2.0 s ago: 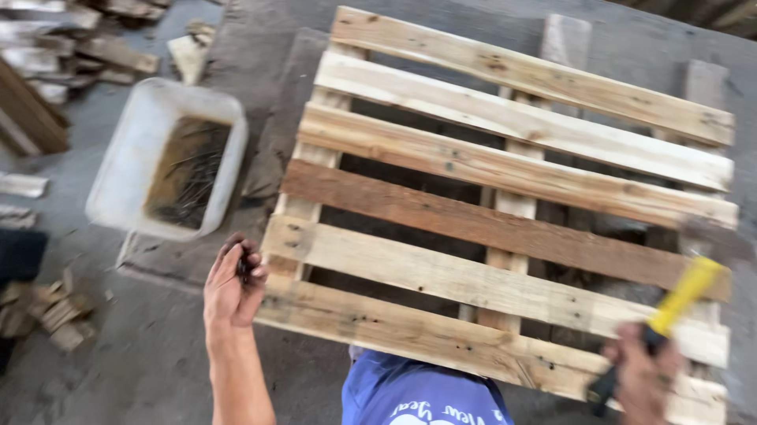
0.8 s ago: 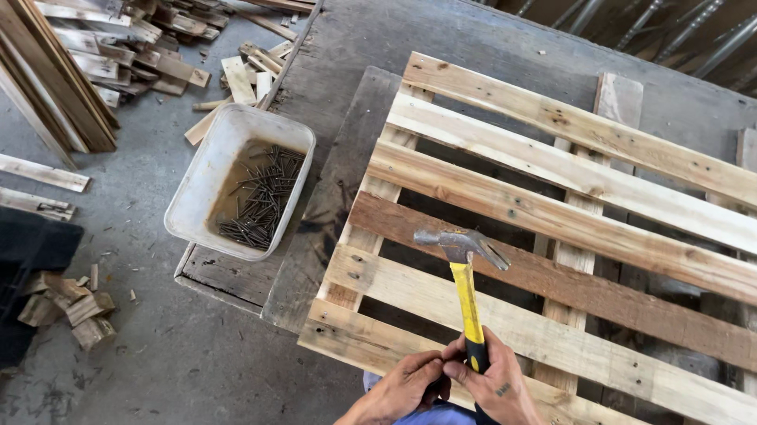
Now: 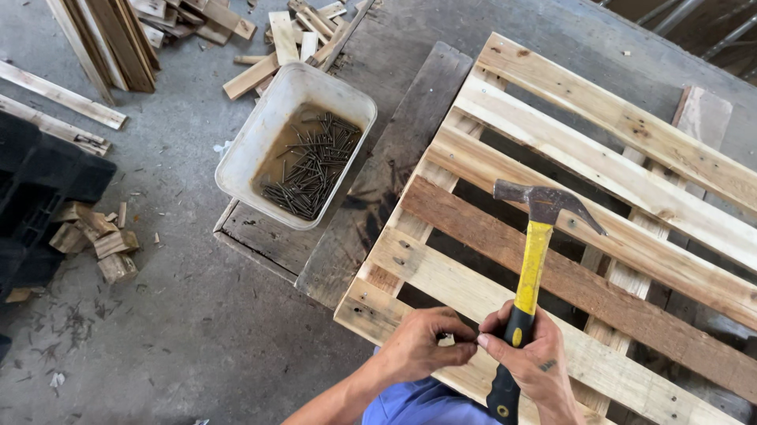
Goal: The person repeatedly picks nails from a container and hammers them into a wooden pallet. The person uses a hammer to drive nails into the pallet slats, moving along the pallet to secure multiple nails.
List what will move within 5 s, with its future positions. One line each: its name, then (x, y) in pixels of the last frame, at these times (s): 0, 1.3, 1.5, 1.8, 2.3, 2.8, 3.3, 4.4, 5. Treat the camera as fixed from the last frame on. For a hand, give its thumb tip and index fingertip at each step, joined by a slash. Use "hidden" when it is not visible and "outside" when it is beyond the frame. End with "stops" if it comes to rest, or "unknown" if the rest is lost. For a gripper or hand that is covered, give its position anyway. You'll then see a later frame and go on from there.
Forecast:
claw hammer with yellow and black handle: (531, 272) (509, 277) (504, 264) (475, 248) (502, 266) (489, 273) (499, 269) (494, 237) (552, 239)
handful of dark nails: (455, 339) (403, 209) (406, 208) (409, 207) (402, 205) (378, 196) (388, 196) (394, 198) (406, 199)
left hand: (470, 353)/(471, 342) (414, 203)/(412, 195) (416, 204)/(414, 195) (420, 203)/(416, 197) (413, 203)/(412, 195) (404, 192)/(396, 190) (406, 193)/(401, 188) (410, 193)/(407, 195) (414, 194)/(413, 188)
right hand: (482, 336)/(498, 317) (498, 318)/(502, 310) (499, 300)/(506, 271) (481, 285)/(487, 273) (497, 300)/(509, 300) (486, 305)/(498, 306) (496, 302)/(506, 299) (504, 274)/(512, 273) (547, 287)/(551, 285)

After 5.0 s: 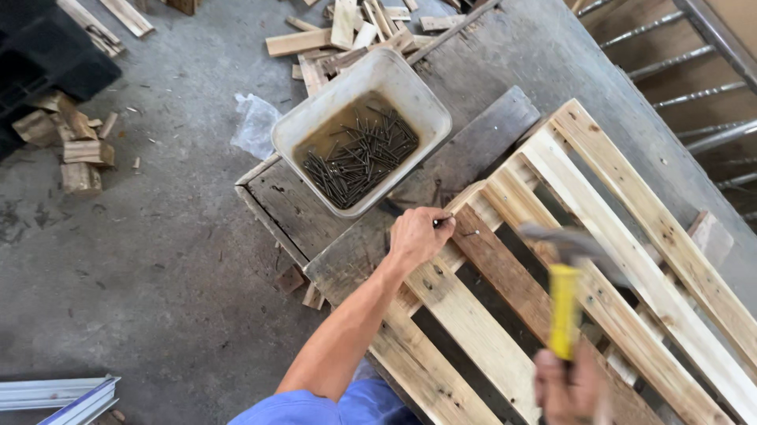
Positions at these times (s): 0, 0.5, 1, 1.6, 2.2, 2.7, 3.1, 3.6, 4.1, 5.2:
claw hammer with yellow and black handle: (564, 309) (569, 299) (591, 303) outside (503, 293) (588, 395) (575, 411) (543, 396) (535, 400) (529, 392)
handful of dark nails: (440, 222) (436, 220) (432, 219) (431, 219) (429, 216) (405, 279) (396, 281) (383, 271) (378, 269) (370, 258)
left hand: (451, 220)/(449, 214) (450, 217)/(448, 210) (448, 214)/(445, 212) (447, 217)/(440, 213) (448, 216)/(440, 212) (418, 281)/(413, 261) (409, 279)/(408, 265) (401, 266)/(399, 255) (397, 266)/(395, 255) (391, 259)/(385, 245)
right hand: (547, 354)/(547, 352) (554, 343)/(557, 350) (564, 346)/(567, 347) (706, 402)/(704, 382) (499, 335)/(510, 333) (523, 375)/(533, 367) outside outside/(550, 422) outside/(543, 423) (518, 422)/(541, 412)

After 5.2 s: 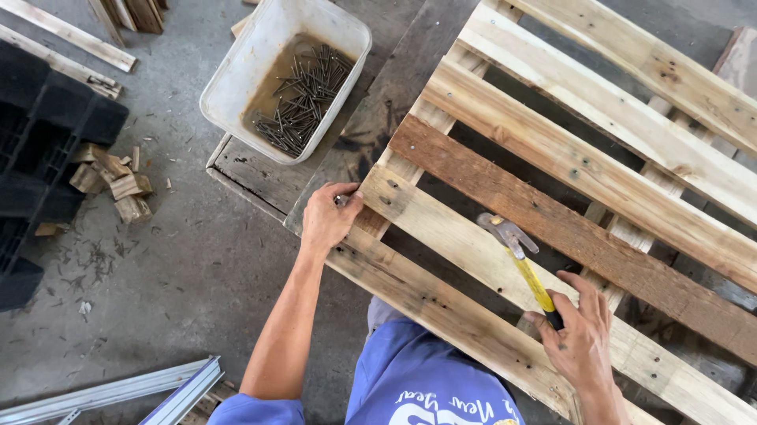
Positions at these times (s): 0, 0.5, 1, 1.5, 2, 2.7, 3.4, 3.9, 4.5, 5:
claw hammer with yellow and black handle: (533, 283) (490, 274) (492, 267) (490, 264) (490, 262) (490, 261) (491, 262) (490, 264) (494, 257) (457, 211)
handful of dark nails: (343, 199) (322, 185) (339, 202) (343, 201) (357, 209) (355, 199) (350, 195) (374, 175) (378, 179) (383, 179)
left hand: (362, 194)/(356, 184) (337, 188)/(333, 179) (332, 185)/(337, 177) (340, 189)/(338, 186) (348, 190)/(350, 186) (346, 187)/(353, 181) (339, 173)/(349, 177) (388, 169)/(384, 160) (385, 174)/(384, 165) (386, 180)/(394, 167)
right hand: (526, 314)/(548, 300) (492, 307)/(506, 296) (495, 299)/(512, 289) (493, 297)/(510, 290) (493, 295)/(512, 293) (492, 294)/(510, 294) (491, 296)/(511, 294) (491, 297)/(511, 295) (493, 292)/(497, 288) (458, 247)/(470, 240)

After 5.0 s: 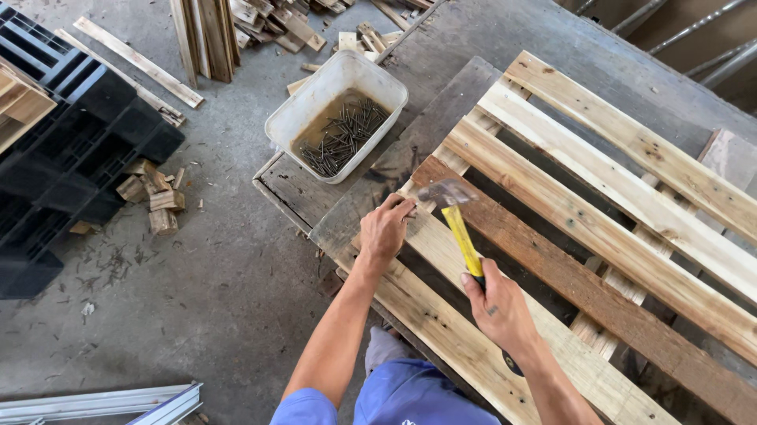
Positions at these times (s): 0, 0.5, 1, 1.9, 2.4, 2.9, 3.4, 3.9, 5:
claw hammer with yellow and black handle: (465, 244) (475, 262) (472, 270) (487, 283) (479, 273) (516, 307) (509, 318) (467, 312) (461, 282)
handful of dark nails: (402, 213) (402, 213) (385, 331) (385, 396) (346, 377) (389, 229) (400, 236) (388, 225) (387, 224)
left hand: (405, 213)/(414, 203) (409, 210)/(414, 200) (374, 293)/(381, 325) (400, 397)/(391, 403) (348, 346)/(351, 371) (402, 234)/(398, 232) (412, 233)/(413, 233) (404, 225)/(401, 221) (404, 223)/(404, 220)
right hand: (463, 277)/(475, 273) (472, 294)/(485, 298) (471, 301)/(484, 300) (484, 312)/(493, 309) (477, 302)/(492, 301) (509, 332)/(524, 334) (495, 344)/(513, 350) (437, 334)/(444, 329) (434, 307)/(447, 303)

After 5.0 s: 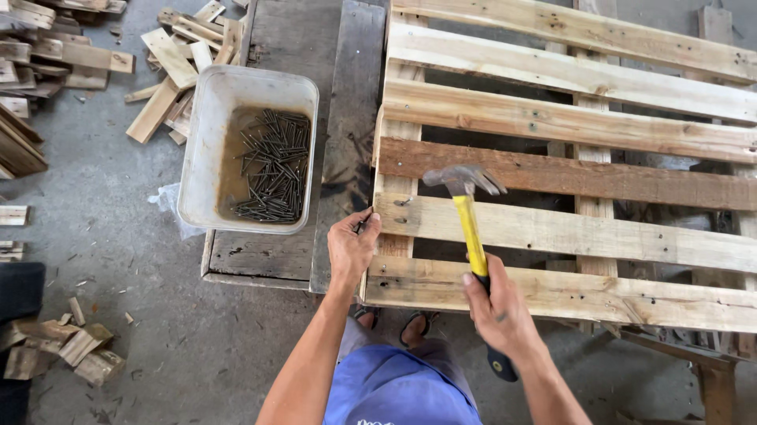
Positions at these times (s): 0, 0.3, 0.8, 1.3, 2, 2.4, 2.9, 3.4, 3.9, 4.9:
claw hammer with yellow and black handle: (472, 238) (474, 220) (507, 231) (631, 280) (665, 363) (677, 349) (701, 370) (456, 244) (506, 265) (586, 384)
handful of dark nails: (361, 224) (361, 226) (362, 226) (363, 225) (363, 223) (364, 223) (366, 222) (373, 216) (350, 284) (487, 261)
left hand: (378, 215)/(373, 210) (379, 215)/(371, 209) (378, 216)/(373, 213) (381, 214)/(374, 211) (381, 218)/(374, 213) (378, 214)/(372, 208) (382, 212)/(375, 205) (386, 207)/(382, 203) (342, 269)/(350, 257) (506, 262)/(505, 264)
right hand: (467, 276)/(470, 264) (477, 250)/(475, 244) (491, 270)/(490, 255) (559, 320)/(553, 299) (566, 324)/(576, 308) (694, 371)/(698, 343) (638, 336)/(634, 307) (464, 278)/(475, 267) (497, 302)/(500, 299) (564, 402)/(565, 398)

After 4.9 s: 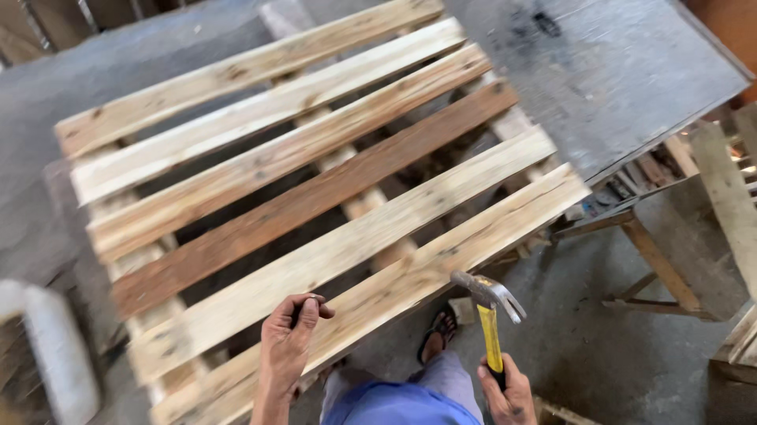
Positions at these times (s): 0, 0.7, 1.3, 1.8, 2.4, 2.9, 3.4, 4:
claw hammer with yellow and black handle: (491, 336) (540, 221) (599, 192) (538, 163) (537, 157) (532, 170) (585, 159) (569, 211)
handful of dark nails: (297, 314) (437, 189) (487, 159) (453, 166) (467, 169) (479, 174) (485, 174) (493, 173)
left hand: (313, 303)/(322, 302) (455, 179)/(448, 185) (487, 156)/(482, 154) (455, 167)/(448, 165) (478, 160)/(472, 157) (490, 165)/(485, 162) (496, 163)/(491, 162) (504, 165)/(500, 161)
right hand: (481, 368)/(482, 362) (545, 245)/(545, 241) (593, 221)/(586, 219) (552, 187)/(544, 187) (555, 181)/(548, 180) (555, 191)/(550, 192) (594, 181)/(586, 187) (587, 231)/(583, 237)

